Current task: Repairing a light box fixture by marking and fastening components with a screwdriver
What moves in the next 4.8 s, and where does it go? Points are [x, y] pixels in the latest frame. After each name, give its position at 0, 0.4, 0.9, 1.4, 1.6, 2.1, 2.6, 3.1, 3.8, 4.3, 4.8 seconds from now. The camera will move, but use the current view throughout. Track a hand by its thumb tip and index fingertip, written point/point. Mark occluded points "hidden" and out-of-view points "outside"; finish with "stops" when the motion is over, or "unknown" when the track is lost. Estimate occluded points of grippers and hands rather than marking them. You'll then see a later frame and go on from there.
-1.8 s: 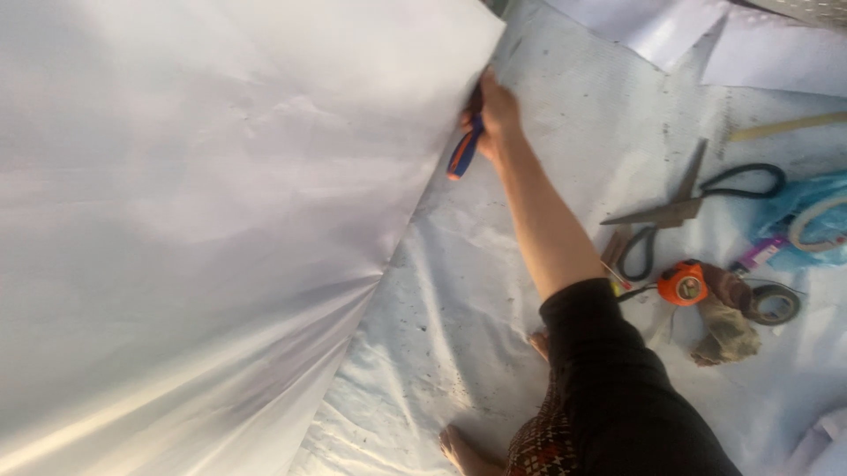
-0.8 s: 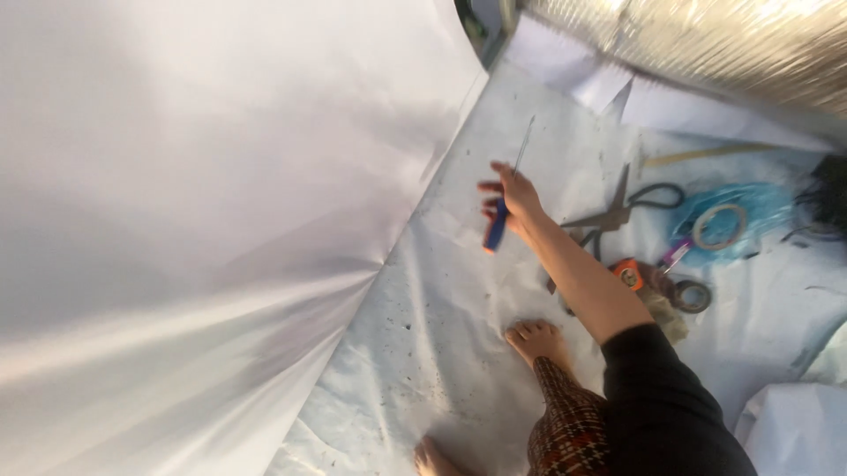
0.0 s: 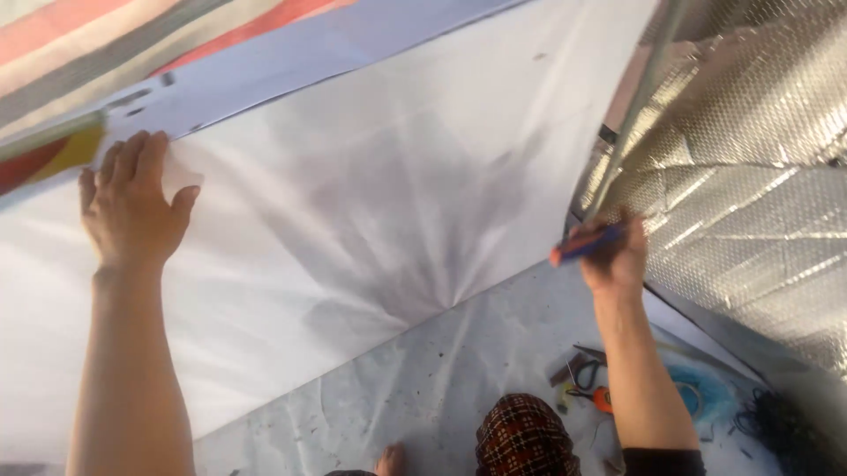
blue and orange screwdriver: [606, 234] [508, 201] [448, 109] [305, 98] [309, 100] [311, 104] [314, 104] [320, 101] [317, 102] stops
left hand: [192, 190]/[163, 137] [201, 177]/[168, 122] [298, 120]/[274, 71] [296, 104]/[276, 87] [295, 103]/[274, 88] [221, 146]/[189, 117] [176, 165]/[144, 139] [140, 167]/[109, 141] [118, 150]/[127, 147] [122, 160]/[130, 164] [112, 162]/[126, 171]
right hand: [617, 212]/[601, 214] [491, 200]/[497, 160] [424, 136]/[415, 110] [307, 108]/[293, 78] [308, 107]/[295, 81] stops

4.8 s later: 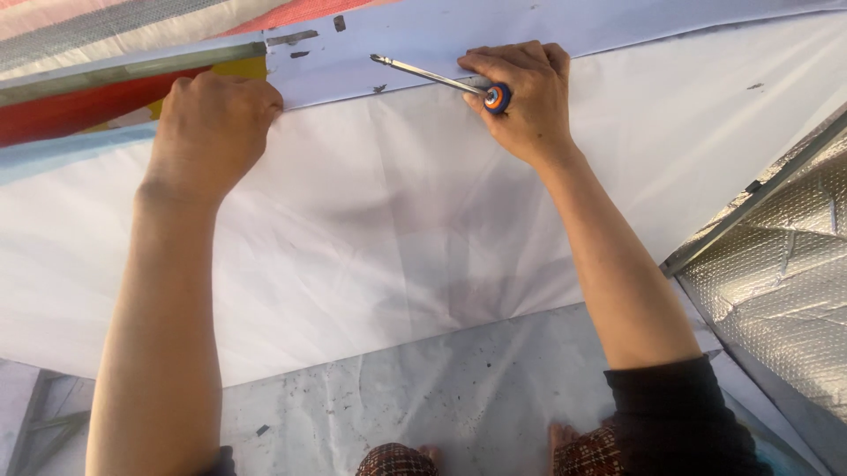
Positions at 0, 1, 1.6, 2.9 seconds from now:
blue and orange screwdriver: [476, 91] [472, 92] [468, 92] [596, 84]
left hand: [249, 111]/[260, 124] [243, 105]/[262, 113] [380, 119]/[365, 81] [513, 96]/[483, 65]
right hand: [469, 94]/[464, 65] [467, 96]/[464, 64] [464, 94]/[460, 63] [589, 65]/[602, 41]

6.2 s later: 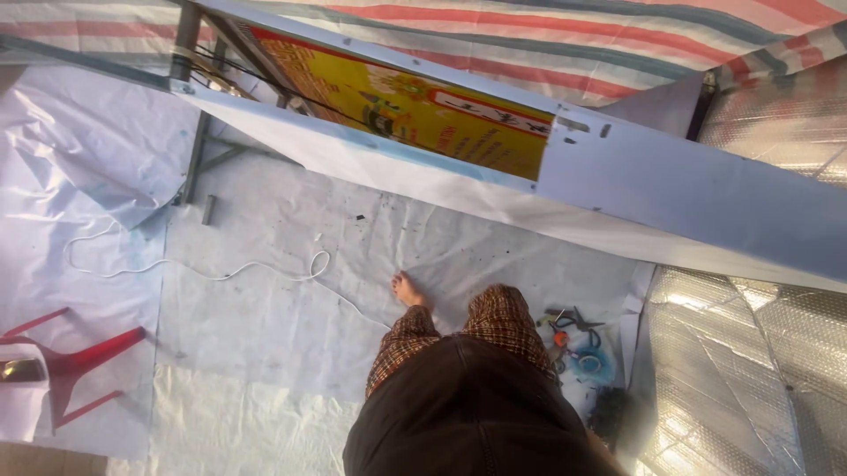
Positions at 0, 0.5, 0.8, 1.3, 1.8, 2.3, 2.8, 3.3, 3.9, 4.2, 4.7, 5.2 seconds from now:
blue and orange screwdriver: hidden [583, 284] [504, 154] [347, 147] outside outside outside outside outside outside outside outside

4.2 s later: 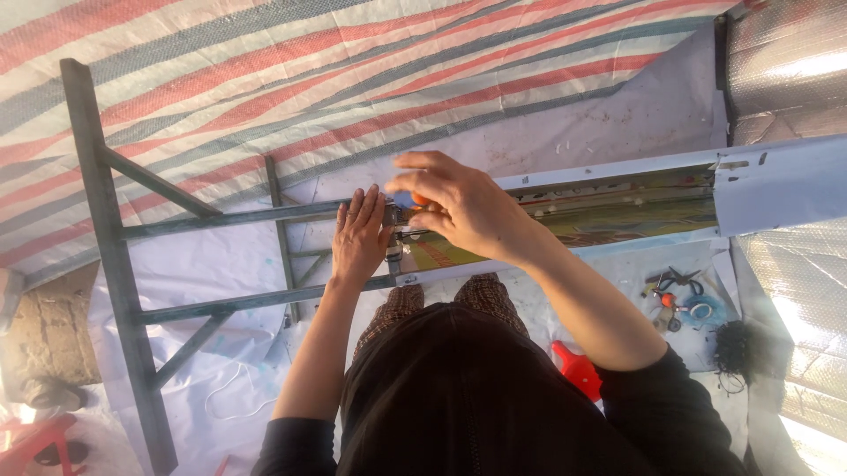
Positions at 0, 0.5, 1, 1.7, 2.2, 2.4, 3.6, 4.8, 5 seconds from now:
blue and orange screwdriver: [414, 198] [409, 199] [407, 199] [401, 198] [404, 199] [402, 197] [404, 198] [439, 271] [441, 277]
left hand: [392, 229]/[382, 196] [393, 229]/[382, 196] [391, 230]/[381, 196] [393, 230]/[382, 196] [394, 230]/[383, 196] [393, 231]/[383, 196] [391, 231]/[381, 196] [400, 280]/[392, 274] [400, 280]/[391, 267]
right hand: [412, 220]/[394, 189] [406, 219]/[390, 187] [403, 220]/[388, 187] [399, 221]/[394, 184] [403, 218]/[395, 185] [401, 218]/[391, 186] [394, 222]/[388, 188] [433, 284]/[429, 254] [437, 288]/[433, 260]

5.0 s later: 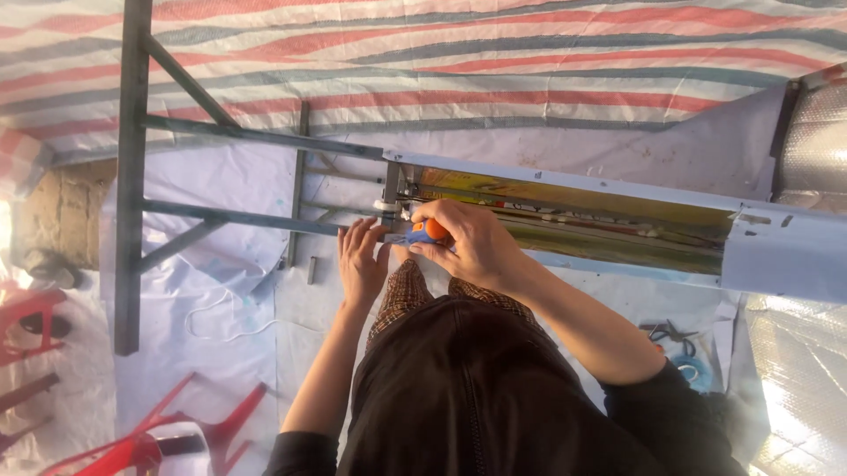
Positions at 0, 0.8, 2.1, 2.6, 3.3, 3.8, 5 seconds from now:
blue and orange screwdriver: [420, 235] [408, 244] hidden hidden [402, 257] [441, 258] [423, 279]
left hand: [390, 244]/[385, 229] [404, 263]/[395, 235] [395, 272]/[393, 243] [401, 271]/[392, 244] [400, 267]/[394, 236] [390, 255]/[390, 229] [382, 239]/[383, 231]
right hand: [413, 245]/[416, 217] [401, 254]/[398, 227] [373, 251]/[381, 232] [380, 246]/[379, 230] [396, 273]/[381, 252] [437, 278]/[428, 253] [403, 290]/[425, 276]

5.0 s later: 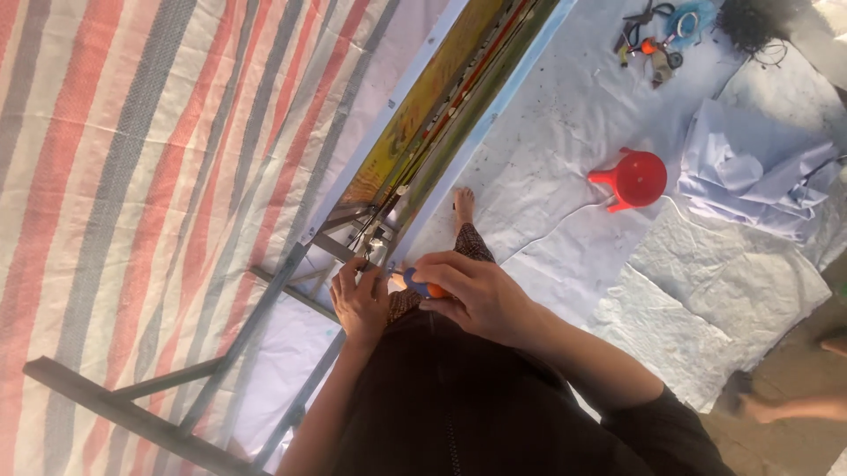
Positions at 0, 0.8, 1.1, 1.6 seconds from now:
blue and orange screwdriver: [417, 280] [423, 299] [418, 294] [424, 303]
left hand: [384, 277]/[377, 273] [380, 272]/[377, 274] [378, 284]/[387, 270] [394, 296]/[385, 268]
right hand: [418, 303]/[414, 278] [425, 315]/[411, 300] [420, 315]/[411, 291] [416, 320]/[408, 302]

